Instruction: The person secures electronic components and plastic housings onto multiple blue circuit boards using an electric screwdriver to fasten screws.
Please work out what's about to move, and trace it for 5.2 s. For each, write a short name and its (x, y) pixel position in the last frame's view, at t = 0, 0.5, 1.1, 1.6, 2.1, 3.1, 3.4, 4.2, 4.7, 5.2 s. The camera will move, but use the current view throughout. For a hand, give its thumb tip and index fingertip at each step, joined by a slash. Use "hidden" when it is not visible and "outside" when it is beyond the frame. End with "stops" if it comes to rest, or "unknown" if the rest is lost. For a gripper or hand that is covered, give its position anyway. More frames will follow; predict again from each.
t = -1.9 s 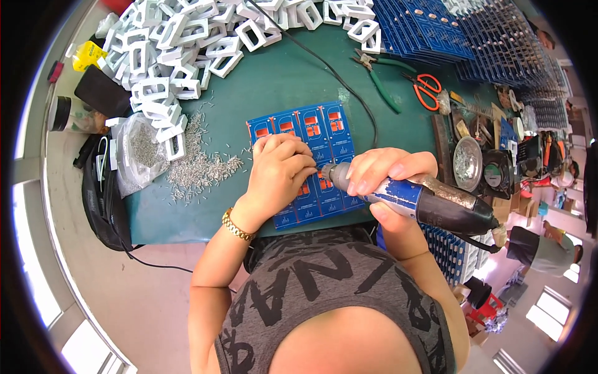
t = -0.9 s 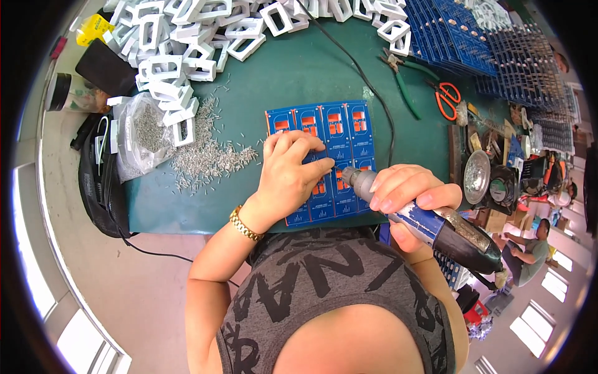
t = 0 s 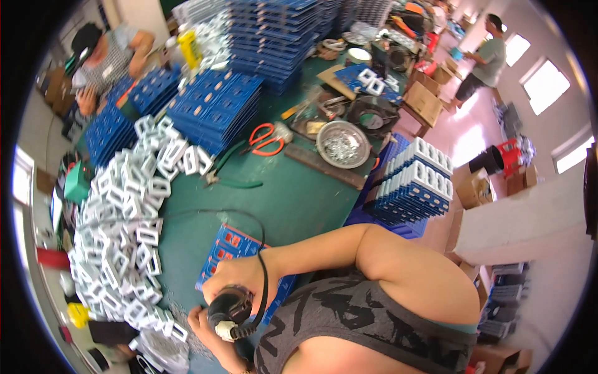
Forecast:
blue and black electric screwdriver: (232, 304) (218, 276) (240, 225) (238, 259) (273, 239) (264, 257) (262, 259) (264, 256) (257, 275) (242, 301)
left hand: (219, 314)/(209, 310) (194, 315)/(189, 313) (190, 316)/(186, 311) (188, 325)/(188, 324) (235, 292)/(232, 290) (242, 293)/(238, 292) (242, 292)/(238, 291) (244, 292)/(239, 291) (243, 293)/(237, 291) (206, 306)/(203, 307)
right hand: (250, 321)/(222, 308) (238, 304)/(207, 294) (244, 273)/(216, 243) (238, 289)/(222, 276) (263, 266)/(243, 236) (254, 283)/(233, 253) (253, 284)/(231, 254) (257, 280)/(238, 248) (250, 297)/(227, 278) (240, 323)/(215, 313)

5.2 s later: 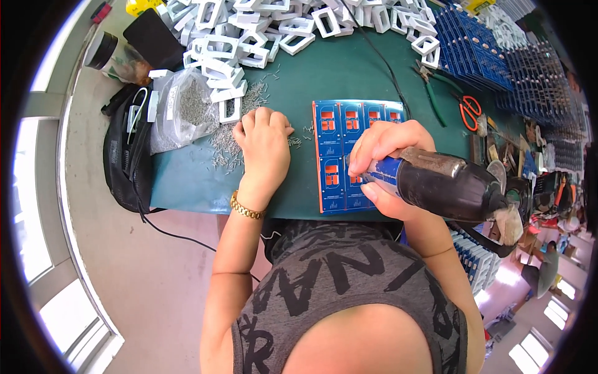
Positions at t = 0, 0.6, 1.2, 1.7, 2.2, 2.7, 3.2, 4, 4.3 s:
blue and black electric screwdriver: (419, 181) (458, 168) (476, 188) (469, 186) (458, 197) (452, 206) (448, 195) (453, 164) (487, 213)
left hand: (286, 126)/(284, 123) (330, 138)/(327, 135) (360, 155)/(360, 150) (354, 158)/(358, 153) (359, 159)/(360, 155) (359, 162)/(360, 157) (345, 151)/(349, 144) (304, 148)/(302, 135) (288, 140)/(288, 136)
right hand: (360, 186)/(375, 151) (418, 178)/(443, 131) (446, 187)/(473, 151) (434, 184)/(461, 152) (416, 191)/(449, 163) (412, 202)/(447, 171) (405, 192)/(434, 159) (409, 185)/(427, 139) (453, 213)/(481, 187)

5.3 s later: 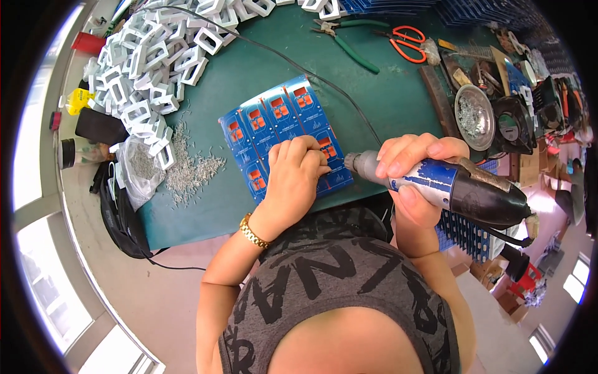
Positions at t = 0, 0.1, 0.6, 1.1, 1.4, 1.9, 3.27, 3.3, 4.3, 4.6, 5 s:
blue and black electric screwdriver: (442, 184) (442, 189) (430, 197) (407, 219) (397, 209) (369, 207) (416, 206) (416, 207) (410, 223) (392, 218) (363, 225)
left hand: (325, 170)/(323, 162) (327, 171)/(324, 163) (320, 173)/(320, 165) (323, 173)/(323, 165) (237, 149)/(228, 140) (218, 144)/(214, 140) (319, 171)/(319, 167) (320, 171)/(320, 167) (319, 174)/(319, 170) (231, 158)/(224, 150) (221, 166)/(217, 164)
right hand: (398, 190)/(437, 147) (397, 195)/(436, 153) (390, 210)/(425, 169) (361, 214)/(388, 180) (348, 208)/(374, 175) (329, 218)/(330, 185) (372, 219)/(399, 177) (371, 218)/(397, 177) (368, 230)/(397, 198) (343, 224)/(360, 190) (320, 226)/(317, 201)

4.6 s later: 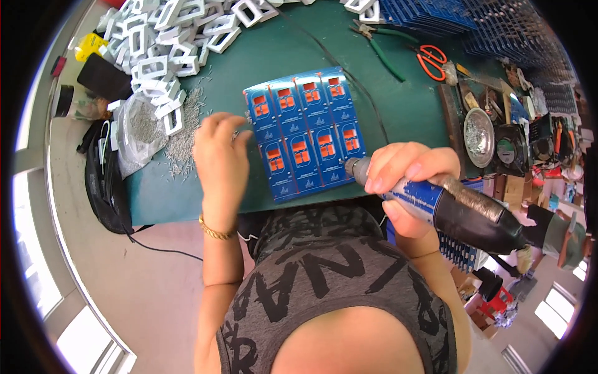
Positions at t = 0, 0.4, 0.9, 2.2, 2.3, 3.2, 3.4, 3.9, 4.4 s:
blue and black electric screwdriver: (435, 203) (411, 207) (386, 239) (396, 224) (402, 219) (429, 188) (426, 178) (444, 149) (435, 203)
left hand: (248, 135)/(243, 124) (232, 143)/(228, 140) (221, 143)/(220, 140) (327, 186)/(322, 188) (328, 185)/(323, 186) (315, 166)/(314, 158) (319, 165)/(318, 159) (324, 167)/(322, 159) (317, 169)/(318, 164)
right hand: (383, 208)/(412, 174) (357, 210)/(373, 179) (344, 247)/(372, 225) (367, 239)/(367, 233) (365, 237)/(379, 222) (369, 202)/(383, 161) (371, 189)/(390, 143) (407, 152)/(433, 97) (389, 214)/(433, 181)

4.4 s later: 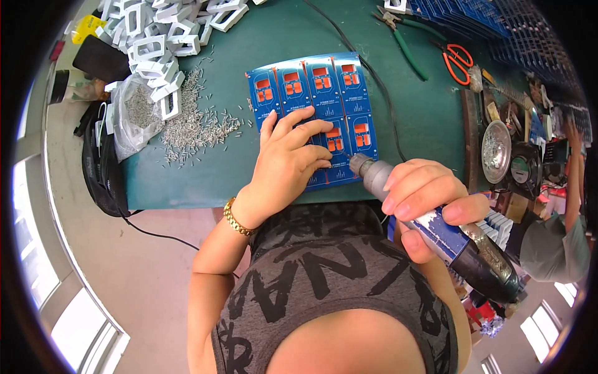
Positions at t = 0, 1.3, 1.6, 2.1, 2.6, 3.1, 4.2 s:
blue and black electric screwdriver: (447, 236) (408, 240) (394, 225) (389, 186) (354, 210) (447, 165) (465, 200)
left hand: (322, 164)/(324, 159) (238, 125)/(232, 115) (238, 120)/(235, 117) (213, 117)/(212, 113) (222, 114)/(223, 112) (219, 114)/(222, 113) (319, 159)/(319, 154)
right hand: (395, 236)/(449, 213) (350, 230)/(379, 201) (337, 225)/(352, 186) (332, 196)/(339, 161) (325, 232)/(322, 193) (398, 180)/(429, 130) (428, 197)/(481, 159)

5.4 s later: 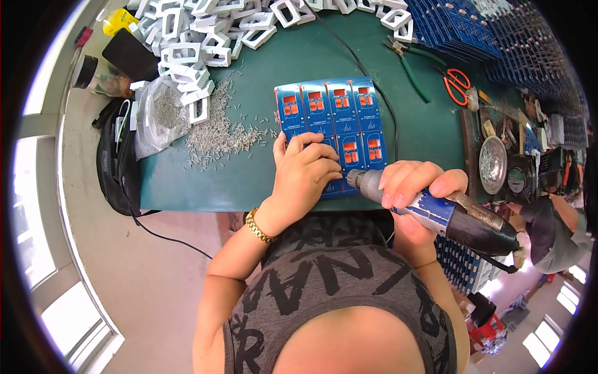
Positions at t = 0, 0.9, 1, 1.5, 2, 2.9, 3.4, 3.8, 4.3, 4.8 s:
blue and black electric screwdriver: (439, 214) (403, 207) (409, 208) (451, 213) (454, 191) (451, 201) (446, 208) (428, 203) (401, 216) (363, 201)
left hand: (334, 174)/(334, 170) (261, 136)/(258, 135) (257, 139)/(254, 135) (266, 144)/(263, 138) (254, 130)/(252, 125) (311, 177)/(315, 170) (312, 179)/(316, 173) (312, 178)/(314, 170) (317, 188)/(316, 168) (324, 192)/(320, 151)
right hand: (399, 220)/(439, 192) (353, 219)/(365, 183) (367, 219)/(384, 184) (413, 232)/(454, 191) (421, 202)/(452, 152) (410, 208)/(446, 168) (400, 210)/(447, 177) (386, 212)/(428, 176) (348, 221)/(380, 186) (325, 223)/(327, 187)

